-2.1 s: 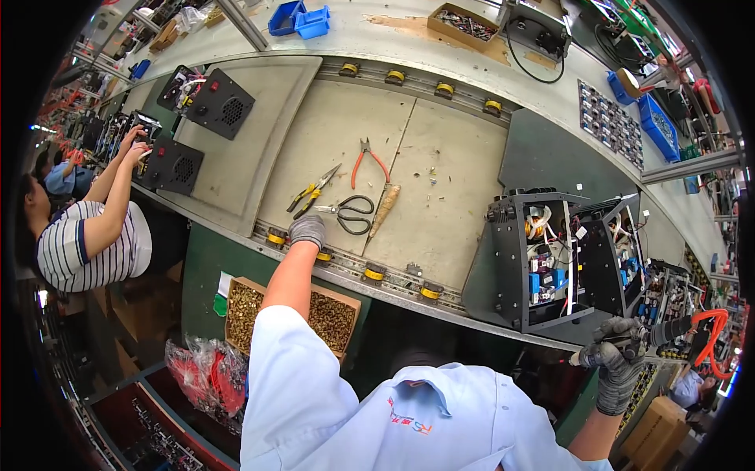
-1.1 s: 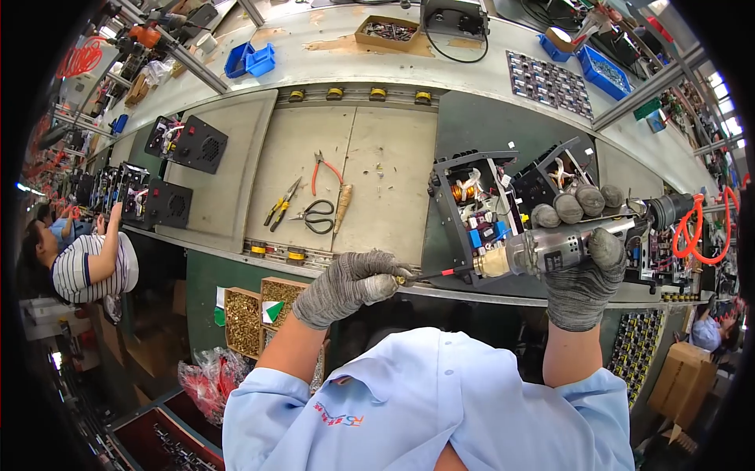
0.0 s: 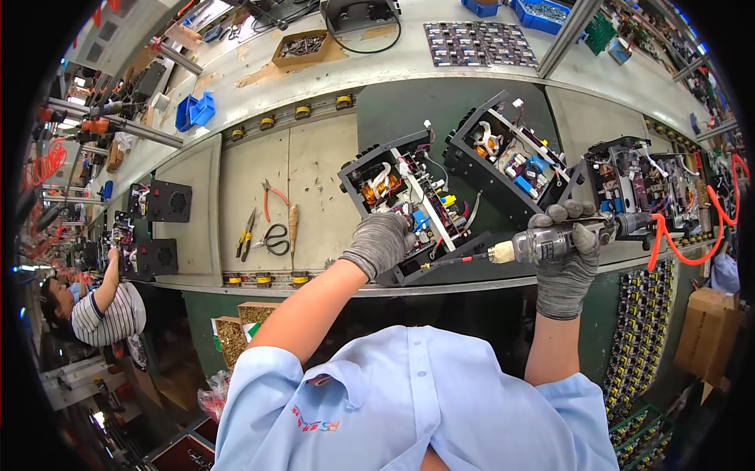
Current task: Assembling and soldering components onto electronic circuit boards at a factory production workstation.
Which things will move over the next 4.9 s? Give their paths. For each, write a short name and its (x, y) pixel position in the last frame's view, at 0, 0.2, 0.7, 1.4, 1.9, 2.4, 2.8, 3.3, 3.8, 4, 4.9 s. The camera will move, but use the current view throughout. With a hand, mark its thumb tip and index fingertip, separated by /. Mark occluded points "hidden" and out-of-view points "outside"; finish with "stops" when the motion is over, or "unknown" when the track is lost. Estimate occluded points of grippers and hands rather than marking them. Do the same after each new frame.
pneumatic screwdriver with orange hose: (564, 240) (567, 243) (520, 214) (483, 207) (445, 200) (430, 194) (512, 245) (551, 250) (580, 251) (576, 246) (550, 235)
left hand: (414, 238)/(399, 237) (404, 226)/(390, 223) (409, 207)/(389, 201) (407, 204)/(393, 201) (409, 198)/(401, 190) (383, 198)/(385, 204) (389, 256)/(398, 263) (401, 246)/(415, 258) (416, 241)/(428, 257) (423, 245)/(435, 266) (426, 250)/(426, 260)
right hand: (581, 230)/(590, 207) (579, 234)/(589, 209) (501, 211)/(520, 184) (439, 200)/(448, 184) (390, 204)/(387, 194) (382, 201)/(384, 183) (493, 248)/(515, 207) (539, 257)/(565, 215) (563, 258)/(587, 218) (566, 257)/(586, 215) (523, 239)/(540, 206)

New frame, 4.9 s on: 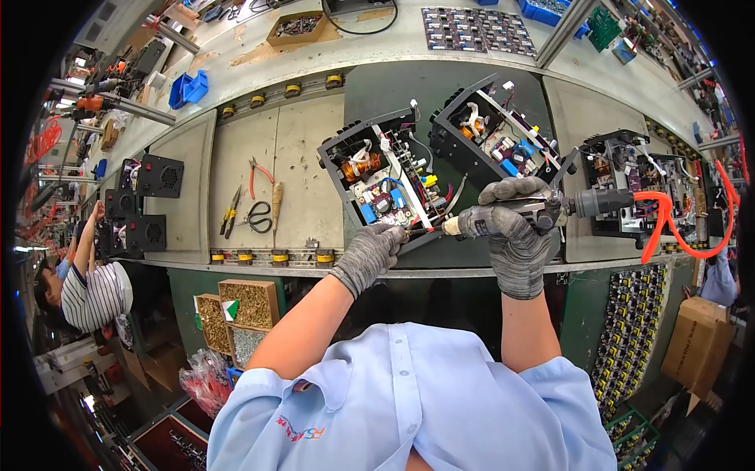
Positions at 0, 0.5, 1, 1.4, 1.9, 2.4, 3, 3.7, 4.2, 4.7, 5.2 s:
pneumatic screwdriver with orange hose: (531, 215) (495, 209) (429, 201) (425, 203) (414, 201) (407, 204) (630, 218) (659, 213) (654, 192) (652, 196) (661, 226)
left hand: (404, 230)/(404, 240) (379, 247)/(391, 249) (434, 249)/(427, 247) (448, 229)/(446, 224) (445, 230)/(447, 227) (450, 236)/(447, 229) (486, 220)/(489, 220) (521, 200)/(518, 208) (515, 168)/(520, 184) (522, 167)/(526, 194) (541, 154)/(524, 166)
right hand: (500, 218)/(521, 185) (434, 209)/(443, 189) (377, 216)/(379, 193) (376, 214)/(377, 191) (367, 213)/(365, 193) (369, 213)/(370, 191) (631, 212)/(648, 182) (664, 206)/(672, 189) (653, 187)/(666, 169) (653, 197)/(665, 176) (664, 223)/(673, 209)

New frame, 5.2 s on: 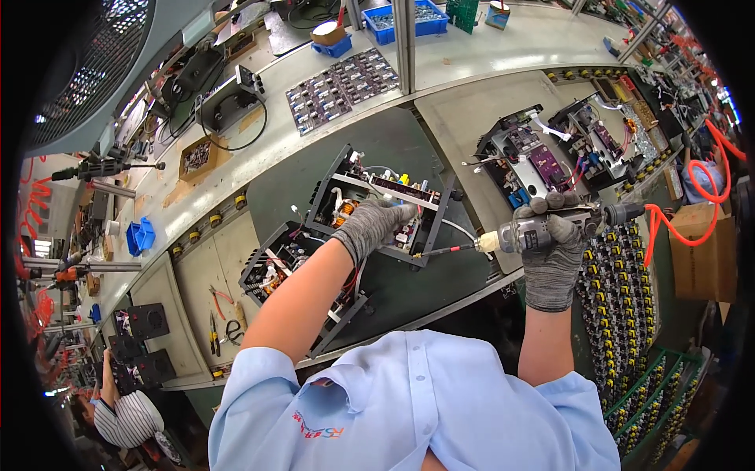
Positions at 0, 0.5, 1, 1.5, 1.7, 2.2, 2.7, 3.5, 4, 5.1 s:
pneumatic screwdriver with orange hose: (557, 227) (541, 218) (492, 187) (448, 176) (444, 180) (414, 186) (403, 182) (427, 181) (533, 252) (554, 255)
small brass screw: hidden hidden hidden hidden hidden hidden hidden hidden (403, 274) (417, 282)
left hand: (411, 205)/(402, 223) (372, 210)/(362, 209) (373, 209)/(367, 209) (386, 210)/(377, 212) (388, 210)/(379, 212) (386, 207)/(375, 207) (377, 206)/(371, 205) (337, 220)/(347, 222) (393, 267)/(402, 276) (395, 228)/(405, 254)
right hand: (558, 224)/(570, 196) (532, 216)/(548, 188) (482, 187)/(496, 156) (411, 181)/(426, 156) (393, 193)/(404, 167) (371, 210)/(367, 185) (364, 211)/(364, 183) (372, 206)/(376, 173) (528, 246)/(542, 215) (557, 249)/(571, 220)

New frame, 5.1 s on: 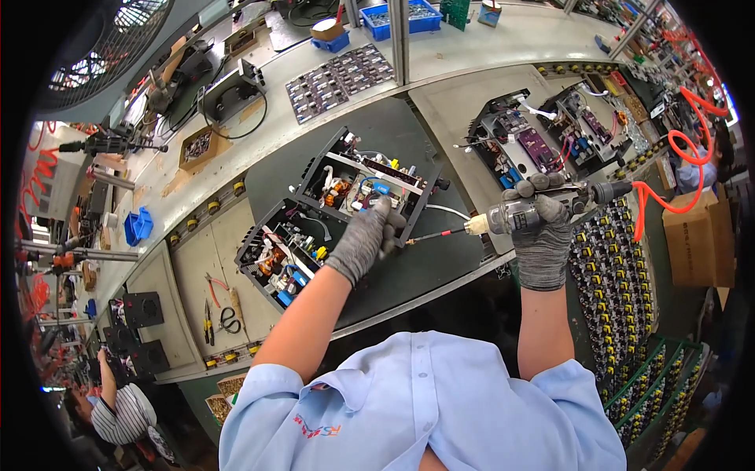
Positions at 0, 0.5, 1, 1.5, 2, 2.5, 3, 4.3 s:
pneumatic screwdriver with orange hose: (543, 211) (544, 213) (500, 185) (469, 178) (446, 199) (427, 165) (421, 170) (459, 159)
small brass screw: (409, 241) (426, 226) hidden hidden hidden hidden hidden hidden
left hand: (389, 201)/(398, 227) (394, 201)/(391, 201) (398, 198)/(383, 198) (399, 200)/(389, 201) (392, 208)/(399, 207) (393, 210)/(404, 209) (368, 198)/(382, 192) (225, 321)/(224, 319)
right hand: (544, 203)/(556, 177) (538, 207)/(554, 183) (472, 179)/(489, 160) (423, 180)/(437, 162) (398, 201)/(412, 179) (387, 181)/(393, 164) (381, 193)/(384, 172) (443, 148)/(445, 135)

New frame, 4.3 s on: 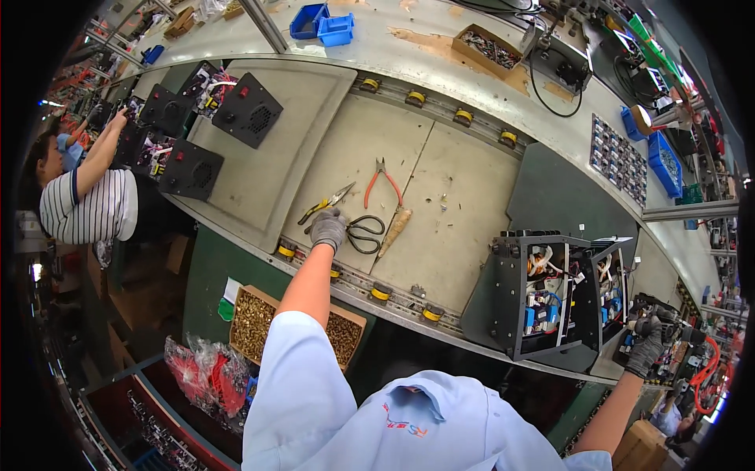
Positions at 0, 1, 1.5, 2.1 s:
pneumatic screwdriver with orange hose: (655, 332) (656, 325) (655, 319) (675, 347)
left hand: (341, 217)/(336, 212) (418, 253)/(427, 285) (446, 274)/(452, 288) (452, 345)/(451, 355)
right hand: (655, 319)/(661, 313) (650, 312)/(657, 308) (635, 316)/(645, 309) (662, 338)/(671, 334)

